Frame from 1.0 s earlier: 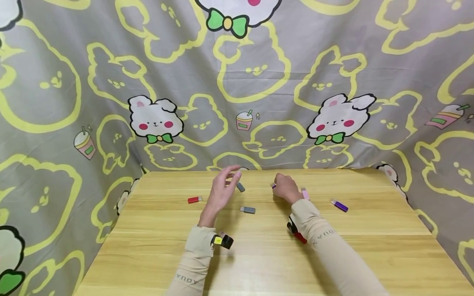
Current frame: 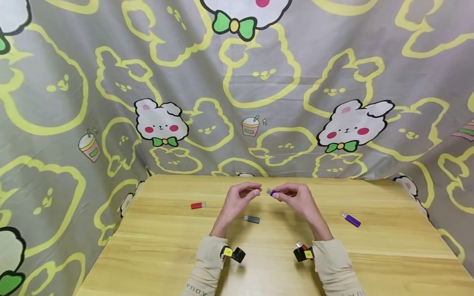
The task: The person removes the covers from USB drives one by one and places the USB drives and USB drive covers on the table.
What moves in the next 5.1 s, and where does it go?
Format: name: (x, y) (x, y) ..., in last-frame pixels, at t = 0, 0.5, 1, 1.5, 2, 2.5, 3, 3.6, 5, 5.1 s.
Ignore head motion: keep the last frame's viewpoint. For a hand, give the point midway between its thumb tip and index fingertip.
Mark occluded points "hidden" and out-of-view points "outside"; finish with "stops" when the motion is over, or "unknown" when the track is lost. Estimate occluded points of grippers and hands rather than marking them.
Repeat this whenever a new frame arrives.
clear USB cover: (269, 191) (263, 193) (261, 194) (256, 191) (248, 188) (249, 190) (254, 197) (265, 200) stops
left hand: (261, 190) (263, 193) (262, 195) (255, 191) (248, 189) (250, 192) (256, 199) (266, 202) (242, 194) (242, 195)
right hand: (274, 194) (266, 196) (265, 199) (269, 199) (276, 197) (275, 197) (279, 195) (315, 196) (315, 203) (314, 204)

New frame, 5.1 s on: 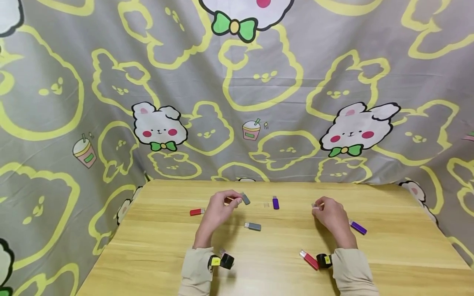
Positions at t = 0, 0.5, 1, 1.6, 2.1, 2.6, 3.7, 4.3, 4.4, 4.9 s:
pink USB drive: (315, 206) (312, 206) (298, 194) (276, 203) (275, 205) (279, 204) (297, 200) stops
clear USB cover: (313, 205) (309, 202) (294, 190) (271, 200) (270, 202) (254, 195) (266, 199) (285, 199) (287, 199) (290, 202)
left hand: (243, 201) (246, 204) (259, 204) (270, 202) (270, 204) (255, 196) (268, 201) (286, 201) (287, 201) (288, 204)
right hand: (318, 210) (313, 209) (297, 194) (274, 205) (273, 207) (278, 206) (297, 199) (307, 199) (310, 199) (321, 206)

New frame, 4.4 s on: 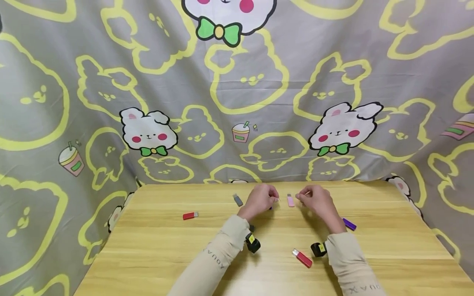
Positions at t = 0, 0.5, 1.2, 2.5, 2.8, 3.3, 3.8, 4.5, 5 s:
red USB drive: (303, 259) (303, 259) (303, 259) (287, 236) (282, 227) (276, 224) (275, 224) (291, 224) (266, 208)
clear USB cover: (295, 252) (295, 252) (295, 252) (281, 230) (276, 221) (270, 219) (269, 220) (242, 206) (234, 203)
left hand: (278, 201) (280, 204) (256, 195) (245, 206) (259, 212) (271, 219) (270, 222) (244, 209) (235, 205)
right hand: (300, 198) (311, 205) (302, 216) (283, 237) (278, 228) (272, 227) (272, 227) (286, 226) (264, 207)

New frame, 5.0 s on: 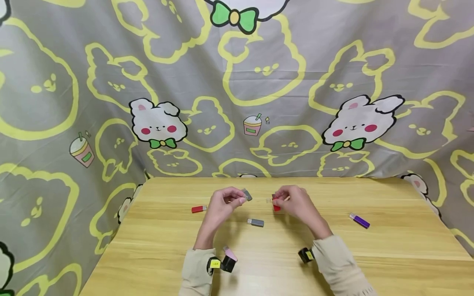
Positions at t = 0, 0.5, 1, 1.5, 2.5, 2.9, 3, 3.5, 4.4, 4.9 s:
red USB drive: (276, 204) (260, 197) stops
left hand: (246, 200) (244, 200) (243, 200) (245, 200) (251, 199) (252, 199) (252, 198) (240, 192) (230, 193) (232, 194)
right hand: (275, 203) (259, 193) (258, 194) (263, 187) (308, 188) (318, 188) (321, 188) (349, 186) (362, 220) (358, 217)

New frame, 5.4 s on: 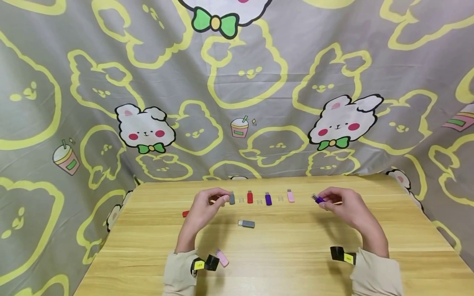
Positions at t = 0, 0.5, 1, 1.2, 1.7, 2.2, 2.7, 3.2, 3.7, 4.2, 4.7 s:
purple USB drive: (319, 200) (288, 202) (269, 209) (268, 210) (278, 207) (308, 194) (308, 196) stops
clear USB cover: (314, 197) (283, 197) (264, 207) (263, 207) (243, 196) (233, 193) (236, 196) (252, 202) (285, 195) (301, 198) (301, 199)
left hand: (230, 198) (248, 203) (266, 207) (265, 208) (245, 198) (233, 194) (237, 197) (255, 203) (286, 197) (301, 198) (301, 199)
right hand: (320, 204) (289, 205) (270, 214) (268, 214) (278, 210) (307, 192) (309, 192) (309, 193) (311, 195) (317, 187) (317, 186)

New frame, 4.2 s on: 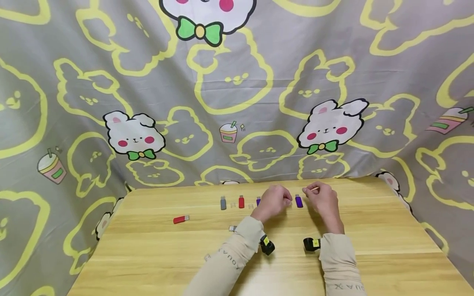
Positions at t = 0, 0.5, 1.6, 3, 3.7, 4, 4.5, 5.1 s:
gray USB drive: (223, 204) (223, 204) (223, 204) (207, 201) (230, 203) (231, 207) stops
clear USB cover: (223, 197) (223, 197) (223, 197) (208, 199) (230, 200) (230, 204) (231, 207) (228, 209)
left hand: (291, 202) (291, 203) (214, 193) (181, 195) (210, 197) (226, 203) (233, 207) (226, 208)
right hand: (307, 191) (307, 190) (271, 190) (212, 204) (233, 205) (236, 209) (236, 211) (237, 213)

